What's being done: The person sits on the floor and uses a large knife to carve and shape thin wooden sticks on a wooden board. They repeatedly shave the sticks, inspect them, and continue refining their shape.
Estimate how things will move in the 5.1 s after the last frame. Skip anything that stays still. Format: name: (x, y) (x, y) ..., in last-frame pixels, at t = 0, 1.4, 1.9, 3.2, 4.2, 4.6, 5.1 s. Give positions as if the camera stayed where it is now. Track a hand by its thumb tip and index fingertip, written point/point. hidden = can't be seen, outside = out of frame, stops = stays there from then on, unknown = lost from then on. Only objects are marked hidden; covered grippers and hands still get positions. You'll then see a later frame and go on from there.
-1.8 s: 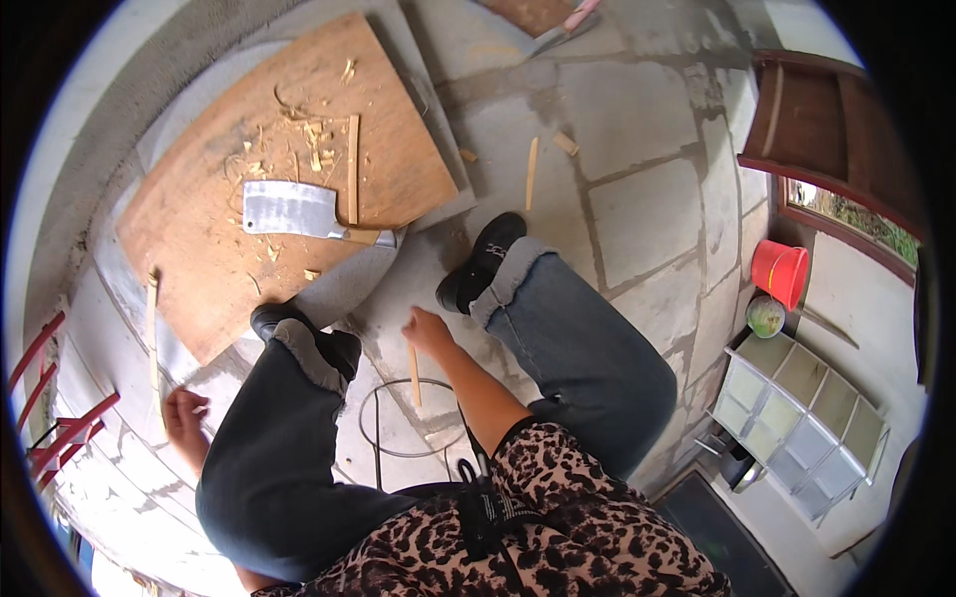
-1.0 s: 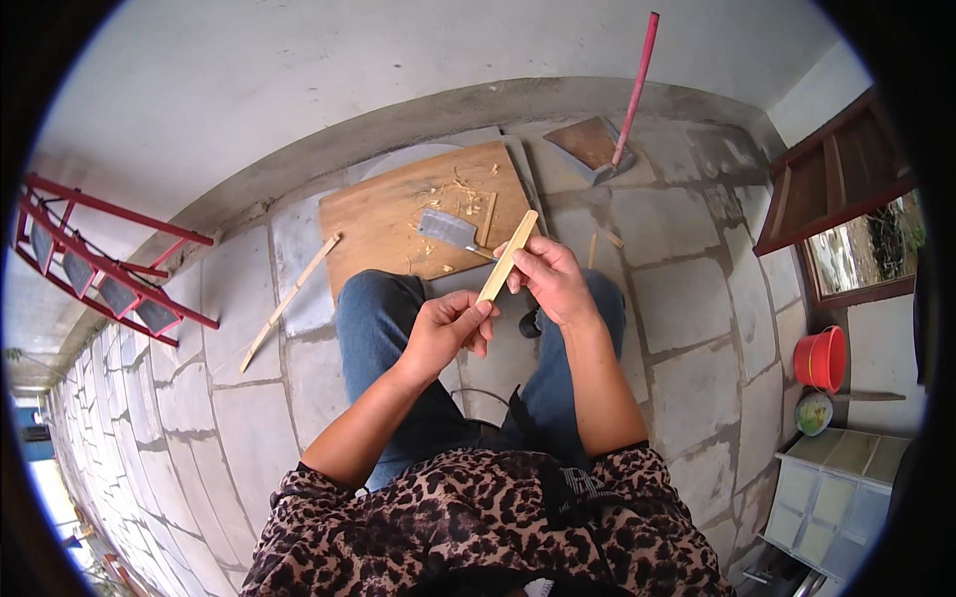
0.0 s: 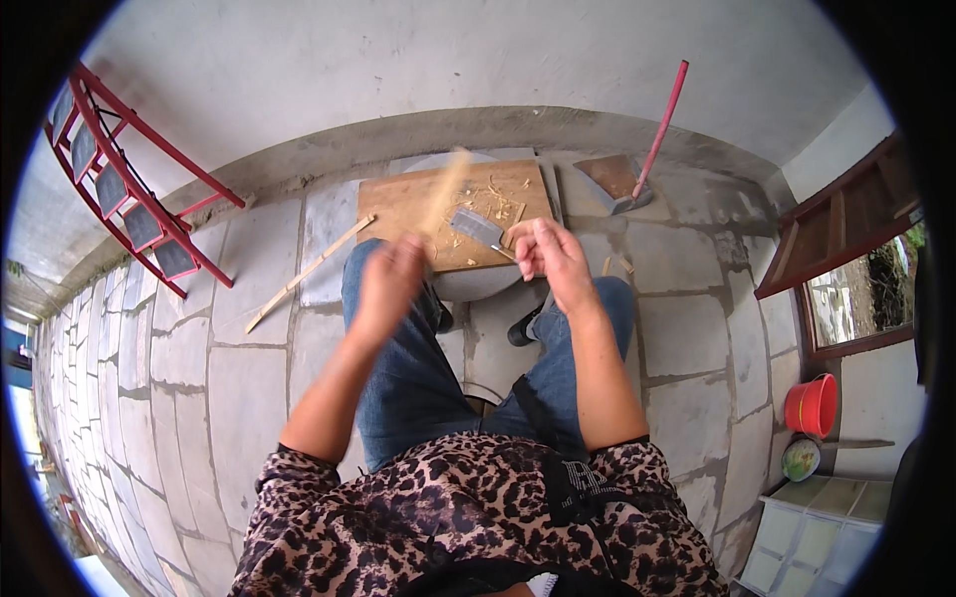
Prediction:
short flat bamboo strip: (439, 206) (427, 250) (432, 252) (434, 240) (433, 250) stops
steel cleaver: (481, 230) (483, 230) (429, 246) (428, 233) (428, 239) (424, 243) (432, 231)
left hand: (417, 239)/(423, 261) (423, 262)/(423, 267) (442, 264)/(440, 268) (431, 250)/(431, 253) stops
right hand: (534, 225)/(516, 236) (503, 258)/(508, 234) (462, 259)/(458, 252) (453, 249)/(455, 252) (459, 249)/(460, 251) stops

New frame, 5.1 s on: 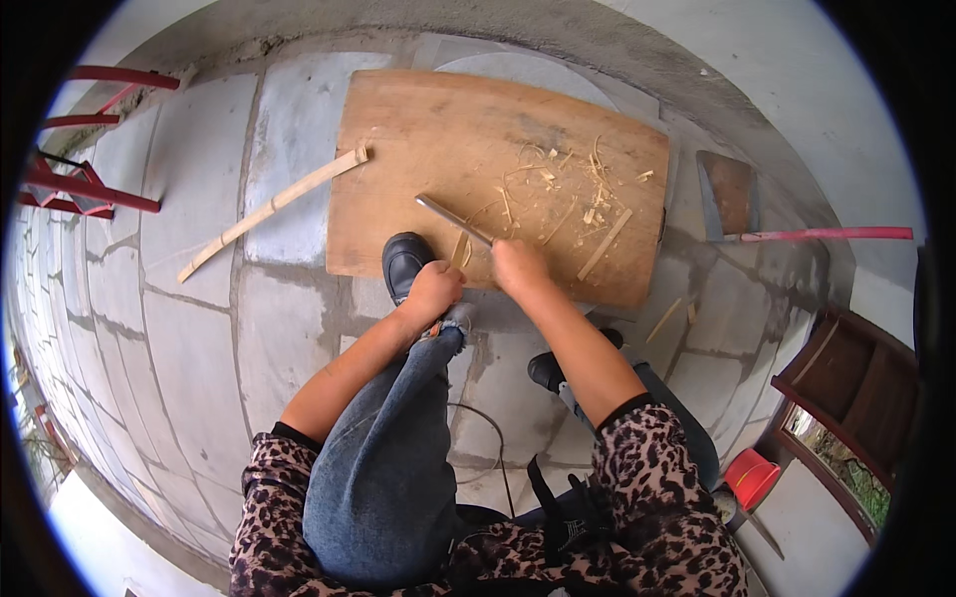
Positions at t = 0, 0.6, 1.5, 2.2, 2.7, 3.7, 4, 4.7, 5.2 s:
short flat bamboo strip: (456, 260) (454, 256) (457, 258) (461, 233) (466, 222) (451, 238) (458, 241) (463, 240) (456, 246)
steel cleaver: (463, 225) (446, 243) (464, 227) (545, 197) (520, 208) (441, 240) (447, 243) (442, 221) (442, 216)
left hand: (459, 275)/(459, 285) (452, 275)/(455, 287) (456, 276)/(461, 288) (415, 220)/(425, 218) (462, 249)/(468, 259) (457, 251)/(452, 270) (459, 254)/(455, 273) (464, 249)/(469, 261) (460, 254)/(467, 264)
right hand: (505, 259)/(504, 261) (493, 269)/(493, 266) (504, 255)/(504, 255) (516, 236)/(520, 245) (503, 252)/(497, 265) (490, 271)/(487, 262) (490, 275)/(485, 263) (491, 251)/(490, 245) (488, 250)/(486, 248)

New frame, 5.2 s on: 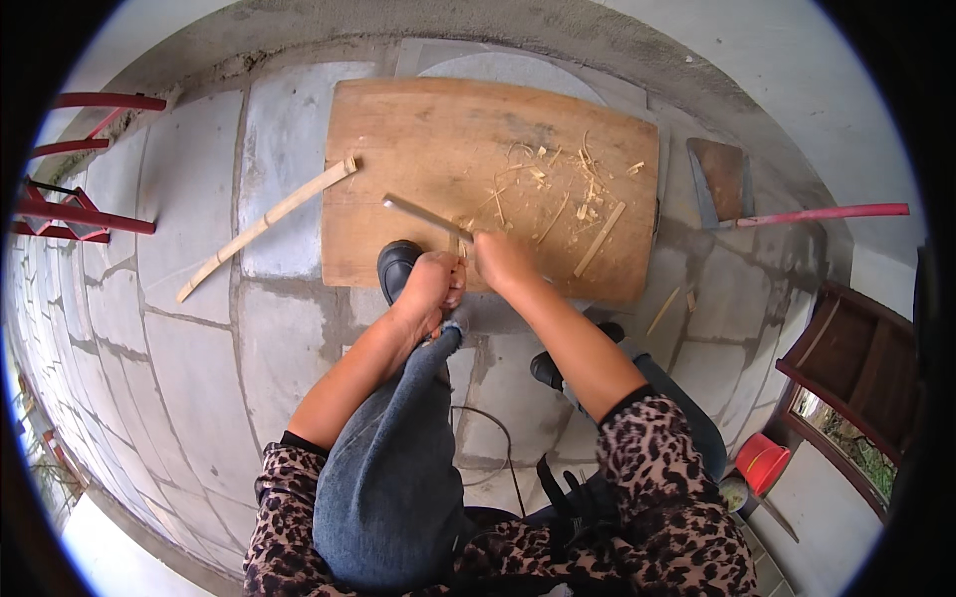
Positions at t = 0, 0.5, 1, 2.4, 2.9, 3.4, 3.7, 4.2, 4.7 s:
short flat bamboo strip: (453, 251) (434, 254) (446, 250) (457, 254) (461, 257) (460, 256) (459, 256) (464, 256) (467, 266)
steel cleaver: (438, 221) (446, 227) (429, 269) (470, 226) (463, 225) (434, 263) (433, 263) (451, 247) (454, 247)
left hand: (457, 258)/(465, 268) (448, 274)/(453, 283) (441, 284)/(438, 283) (458, 268)/(449, 279) (453, 269)/(455, 281) (452, 266)/(457, 286) (455, 266)/(459, 287) (466, 267)/(470, 283) (471, 274)/(474, 290)
right hand: (486, 252)/(484, 250) (492, 256)/(489, 256) (485, 285)/(483, 277) (517, 252)/(515, 253) (510, 256)/(506, 255) (488, 289)/(482, 275) (488, 294)/(482, 283) (501, 285)/(495, 275) (503, 275)/(498, 269)

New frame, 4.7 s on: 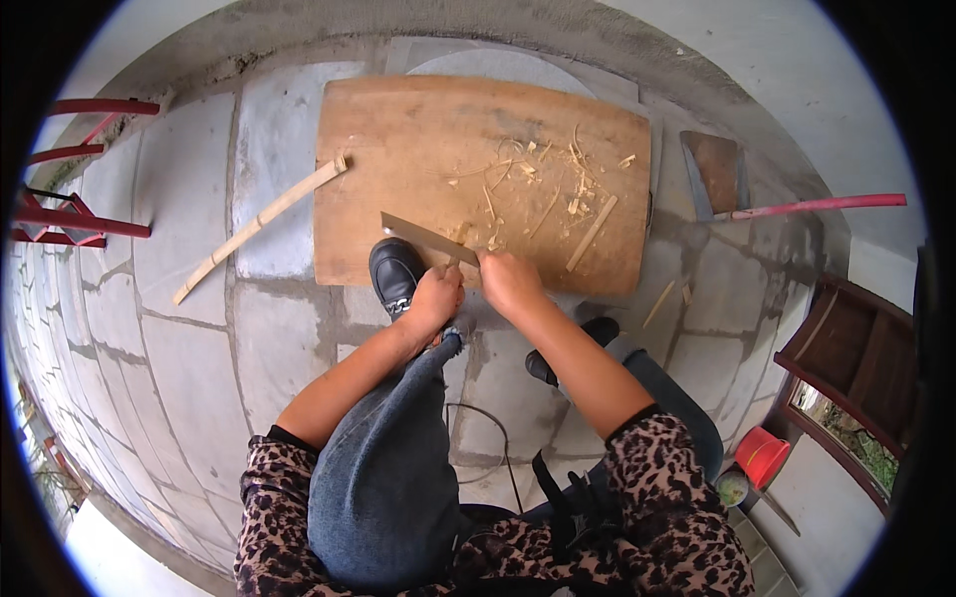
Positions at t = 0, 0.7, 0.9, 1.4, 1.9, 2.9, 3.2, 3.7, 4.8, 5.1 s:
steel cleaver: (441, 243) (426, 250) (448, 233) (441, 232) (428, 243) (454, 219) (452, 222) (458, 220) (450, 245) (474, 224)
left hand: (458, 270)/(462, 285) (448, 264)/(454, 282) (459, 264)/(463, 280) (461, 265)/(465, 280) (453, 262)/(457, 277) (457, 265)/(463, 279) (459, 267)/(462, 281) (444, 272)/(449, 289) (446, 287)/(436, 291) (443, 268)/(445, 288)
right hand: (490, 270)/(485, 264) (482, 277)/(478, 270) (495, 266)/(491, 261) (490, 265)/(486, 258) (484, 269)/(483, 268) (493, 254)/(490, 249) (498, 248)/(494, 246) (501, 246)/(498, 247) (506, 256)/(504, 252) (509, 245)/(512, 240)

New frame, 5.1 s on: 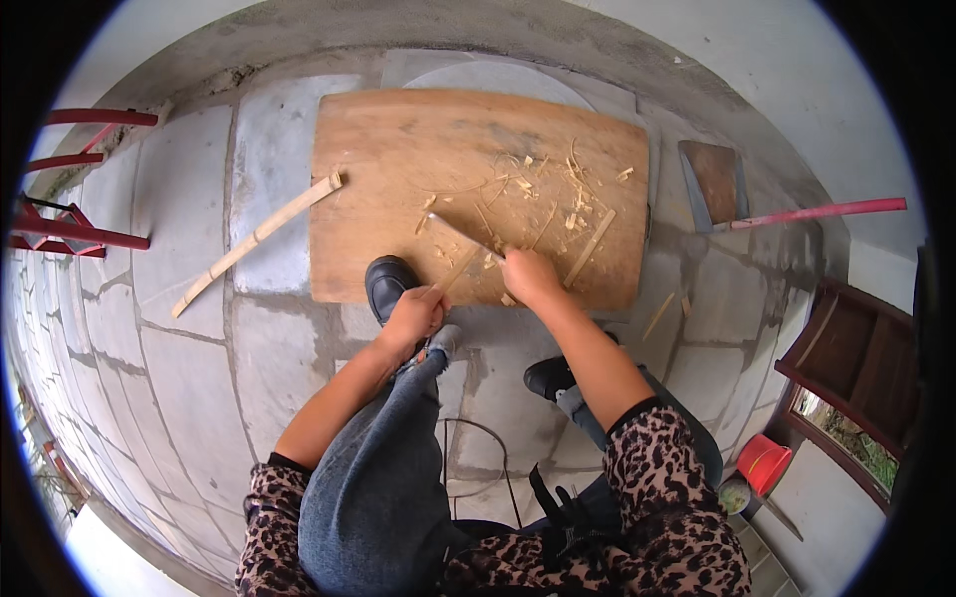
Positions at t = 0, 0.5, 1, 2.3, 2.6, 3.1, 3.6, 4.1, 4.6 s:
short flat bamboo strip: (456, 273) (450, 236) (634, 362) outside outside (610, 590) (635, 506) (446, 287) (446, 282)
steel cleaver: (474, 240) (511, 215) (511, 229) (511, 229) (511, 229) (511, 229) (511, 229) (504, 226) (491, 239)
left hand: (442, 287)/(444, 307) (428, 279)/(443, 288) (527, 421)/(530, 417) outside outside outside (554, 547)/(557, 557) (433, 318)/(432, 331) (446, 298)/(457, 313)
right hand: (508, 262)/(512, 257) (504, 257)/(514, 237) (715, 323)/(659, 315) outside outside (726, 534)/(682, 550) (729, 444)/(691, 439) (526, 280)/(531, 270) (517, 286)/(515, 262)

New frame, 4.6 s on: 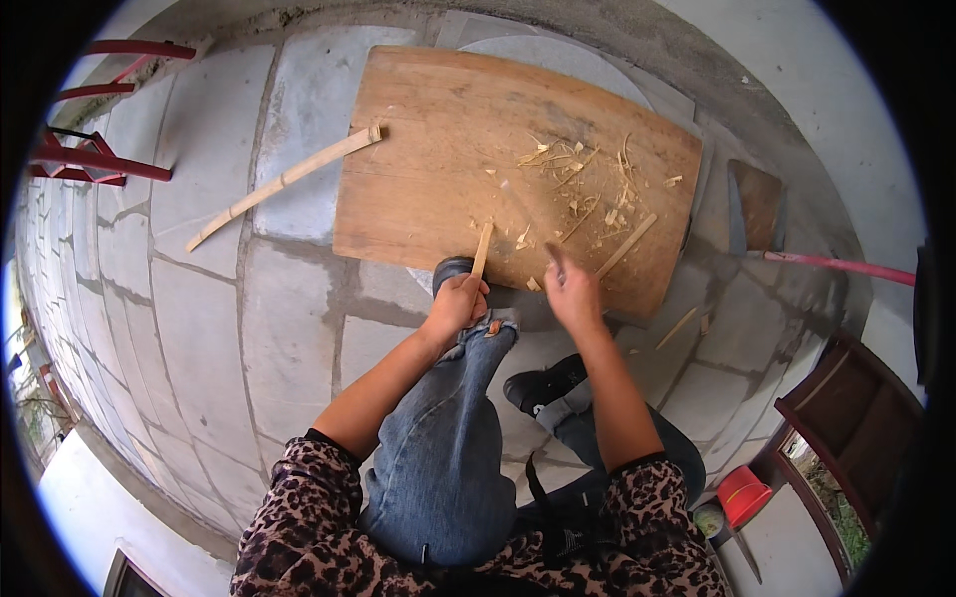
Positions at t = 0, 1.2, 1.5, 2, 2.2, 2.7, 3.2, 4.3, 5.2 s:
steel cleaver: (533, 221) (471, 244) (467, 241) (472, 232) (470, 226) (466, 235) (464, 238) (464, 232) (463, 224)
left hand: (477, 273)/(485, 290) (488, 268)/(496, 277) stops
right hand: (551, 274)/(552, 249) (521, 269)/(520, 259) (514, 269)/(517, 262) (518, 255)/(518, 250) (516, 256)/(516, 249) (515, 255)/(516, 249) (511, 252)/(513, 244) (512, 256)/(513, 246) (509, 244)/(511, 238)

